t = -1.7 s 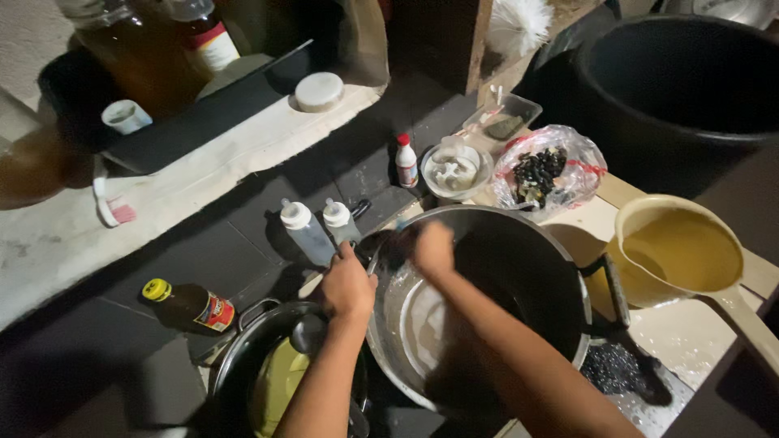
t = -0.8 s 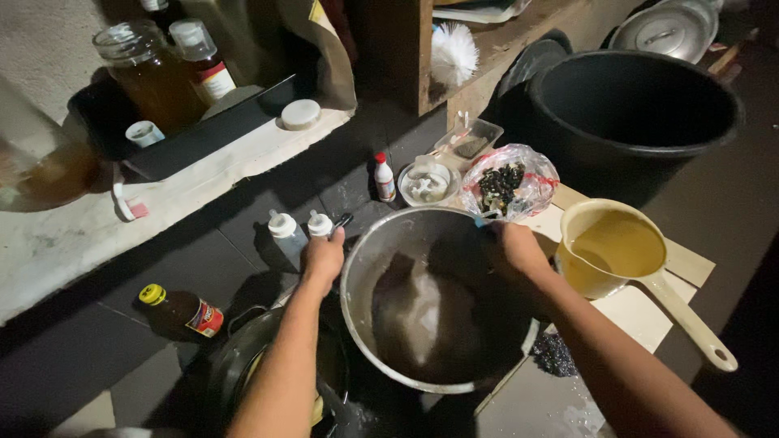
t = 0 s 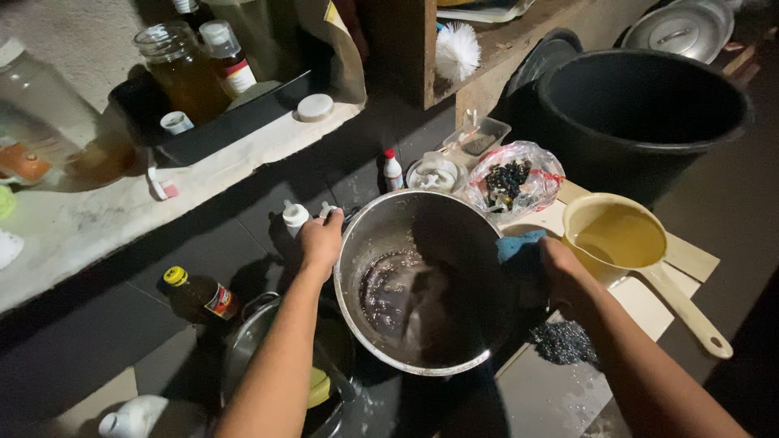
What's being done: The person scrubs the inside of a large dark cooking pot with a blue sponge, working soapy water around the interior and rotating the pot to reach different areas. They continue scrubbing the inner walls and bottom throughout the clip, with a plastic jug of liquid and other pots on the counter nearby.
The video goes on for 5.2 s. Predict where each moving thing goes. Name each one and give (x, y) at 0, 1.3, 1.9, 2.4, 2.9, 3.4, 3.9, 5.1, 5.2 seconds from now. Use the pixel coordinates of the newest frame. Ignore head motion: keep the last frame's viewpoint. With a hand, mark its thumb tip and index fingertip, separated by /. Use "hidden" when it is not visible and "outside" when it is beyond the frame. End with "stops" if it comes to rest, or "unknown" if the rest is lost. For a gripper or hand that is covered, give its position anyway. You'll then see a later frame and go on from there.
large dark metal cooking pot: (425, 282) (422, 264) (427, 241) (429, 228) (427, 223) (427, 216) (430, 232) (428, 293) (427, 291)
blue sponge: (519, 249) (540, 229) (562, 236) (569, 238) (576, 245) (582, 253) (579, 255) (536, 232) (535, 232)
left hand: (339, 210)/(340, 223) (308, 262)/(314, 280) (305, 267)/(306, 282) (306, 264)/(309, 289) (301, 268)/(307, 294) (299, 274)/(307, 297) (297, 273)/(305, 296) (322, 247)/(320, 263) (323, 238)/(324, 251)
right hand: (541, 241)/(529, 251) (568, 225)/(565, 234) (590, 240)/(587, 245) (595, 244)/(588, 239) (603, 254)/(594, 236) (613, 261)/(605, 232) (606, 261)/(599, 238) (561, 232)/(554, 234) (561, 234)/(553, 236)

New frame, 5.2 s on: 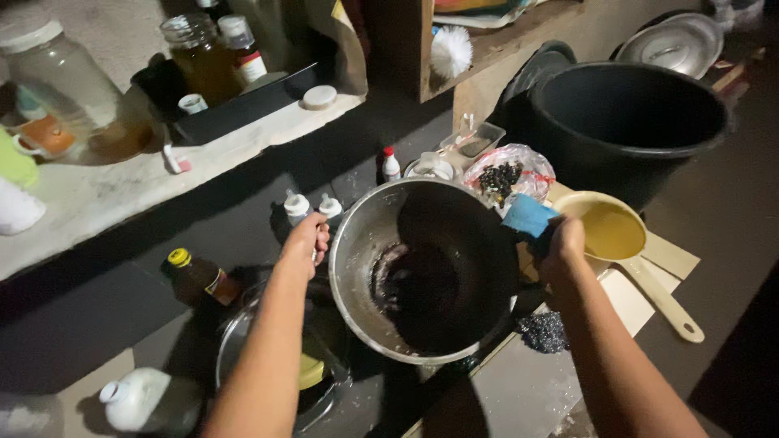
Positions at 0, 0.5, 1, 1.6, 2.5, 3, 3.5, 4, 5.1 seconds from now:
large dark metal cooking pot: (422, 270) (418, 264) (413, 248) (411, 256) (417, 248) (416, 248) (409, 244) (402, 253) (396, 251)
blue sponge: (528, 217) (522, 242) (511, 242) (501, 263) (499, 276) (449, 269) (439, 277) (430, 277) (443, 264)
left hand: (324, 217)/(324, 229) (344, 195)/(344, 207) (345, 188)/(346, 206) (369, 173)/(367, 189) (377, 209)/(354, 166) (344, 211)/(341, 178) (350, 213)/(354, 174) (342, 226)/(309, 195) (333, 293)/(327, 288)
right hand: (552, 218)/(545, 220) (542, 242)/(534, 243) (522, 246)/(512, 249) (509, 269)/(501, 270) (509, 279)/(504, 292) (463, 283)/(460, 269) (459, 283)/(453, 273) (446, 292)/(448, 285) (448, 288)/(442, 284)

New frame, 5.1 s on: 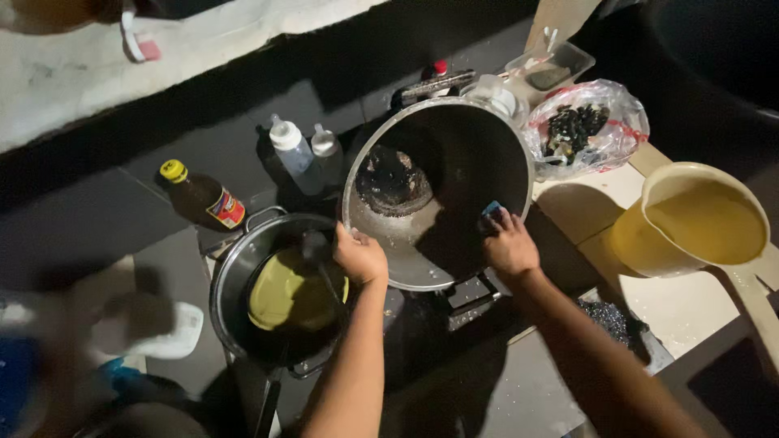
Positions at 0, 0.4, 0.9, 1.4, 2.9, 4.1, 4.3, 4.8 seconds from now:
blue sponge: (491, 217) (421, 265) (398, 270) (391, 265) (452, 235) (401, 251) (441, 231) (397, 247)
left hand: (356, 234)/(350, 226) (359, 237)/(346, 222) (356, 238)/(349, 228) (359, 240)/(350, 224) (360, 245)/(349, 230) (389, 166)/(452, 142) (396, 163)/(434, 135) (395, 158)/(424, 121)
right hand: (492, 246)/(485, 239) (451, 283)/(444, 281) (418, 287)/(404, 273) (409, 282)/(394, 265) (459, 257)/(456, 253) (420, 265)/(418, 266) (450, 253)/(451, 256) (407, 266)/(398, 256)

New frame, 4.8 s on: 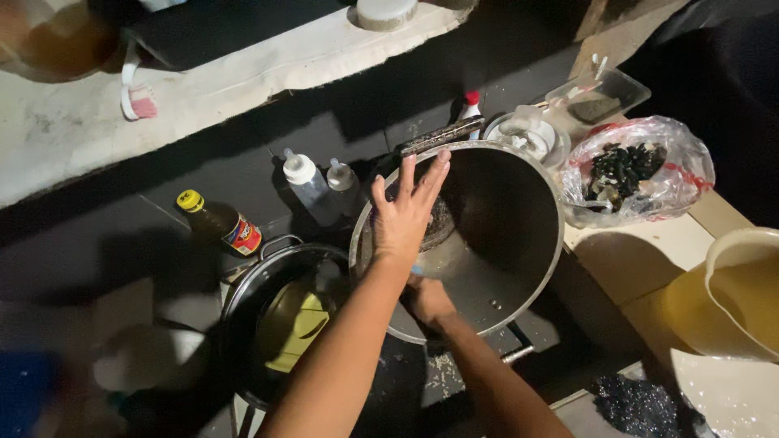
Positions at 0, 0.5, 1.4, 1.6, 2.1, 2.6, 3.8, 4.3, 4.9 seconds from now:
blue sponge: (414, 276) (461, 236) (471, 232) (473, 231) hidden hidden hidden hidden (419, 306)
left hand: (414, 193)/(447, 157) (418, 201)/(443, 165) (413, 197)/(440, 161) (414, 200)/(429, 164) (424, 204)/(425, 165) (415, 200)/(425, 171) (410, 198)/(412, 179) (414, 195)/(418, 169) (419, 197)/(423, 164)
right hand: (423, 298)/(415, 285) (458, 256)/(468, 243) (405, 280)/(402, 271) (476, 246)/(481, 239) (418, 280)/(420, 275) (384, 289)/(384, 264) (392, 304)/(397, 294) (418, 314)/(425, 313) (425, 322)/(429, 308)

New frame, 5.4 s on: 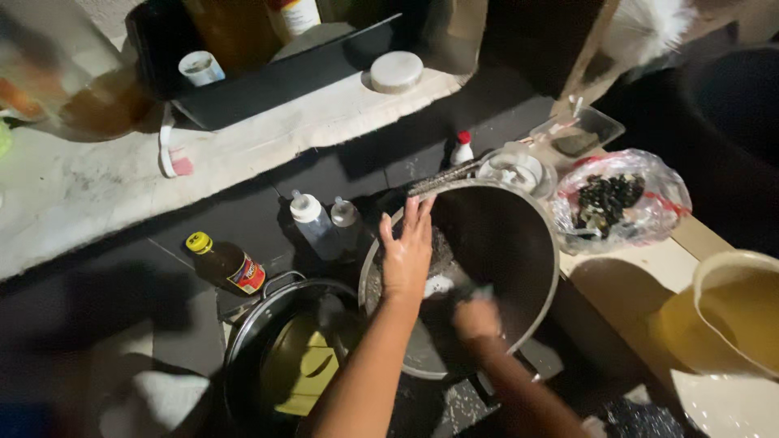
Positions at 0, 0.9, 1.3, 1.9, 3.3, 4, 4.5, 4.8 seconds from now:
large dark metal cooking pot: (460, 277) (461, 280) (459, 279) (458, 276) (471, 274) (467, 271) (467, 272) (458, 259)
blue sponge: (480, 296) hidden hidden (485, 303) (529, 319) (564, 255) (556, 248) (550, 249)
left hand: (419, 240)/(423, 209) (418, 246)/(425, 209) (416, 242)/(424, 207) (424, 245)/(429, 215) (467, 170)/(441, 174) (361, 228)/(359, 245) (363, 263)/(360, 275) (388, 272)/(351, 260)
right hand: (467, 300)/(470, 300) (404, 317)/(406, 316) (396, 324)/(398, 312) (514, 313)/(510, 317) (557, 314)/(534, 322) (602, 246)/(582, 259) (594, 238)/(574, 249) (570, 242)/(568, 244)

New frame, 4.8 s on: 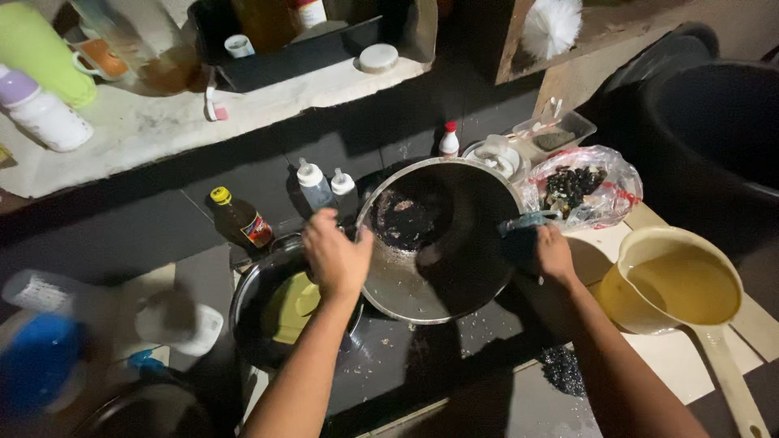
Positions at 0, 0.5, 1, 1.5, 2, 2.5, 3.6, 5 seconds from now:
blue sponge: (523, 234) (512, 231) hidden hidden hidden (406, 305) (402, 309) hidden
left hand: (361, 224)/(332, 213) (390, 229)/(410, 195) (385, 233)/(390, 206) (387, 232)/(392, 204) (382, 235)/(387, 207) (382, 236)/(386, 207) stops
right hand: (540, 227)/(540, 230) (508, 241)/(523, 241) (452, 267)/(454, 258) (385, 292)/(384, 290) (388, 303)/(390, 305) (408, 315)/(409, 312) (419, 325)/(408, 312) (402, 302)/(410, 300)

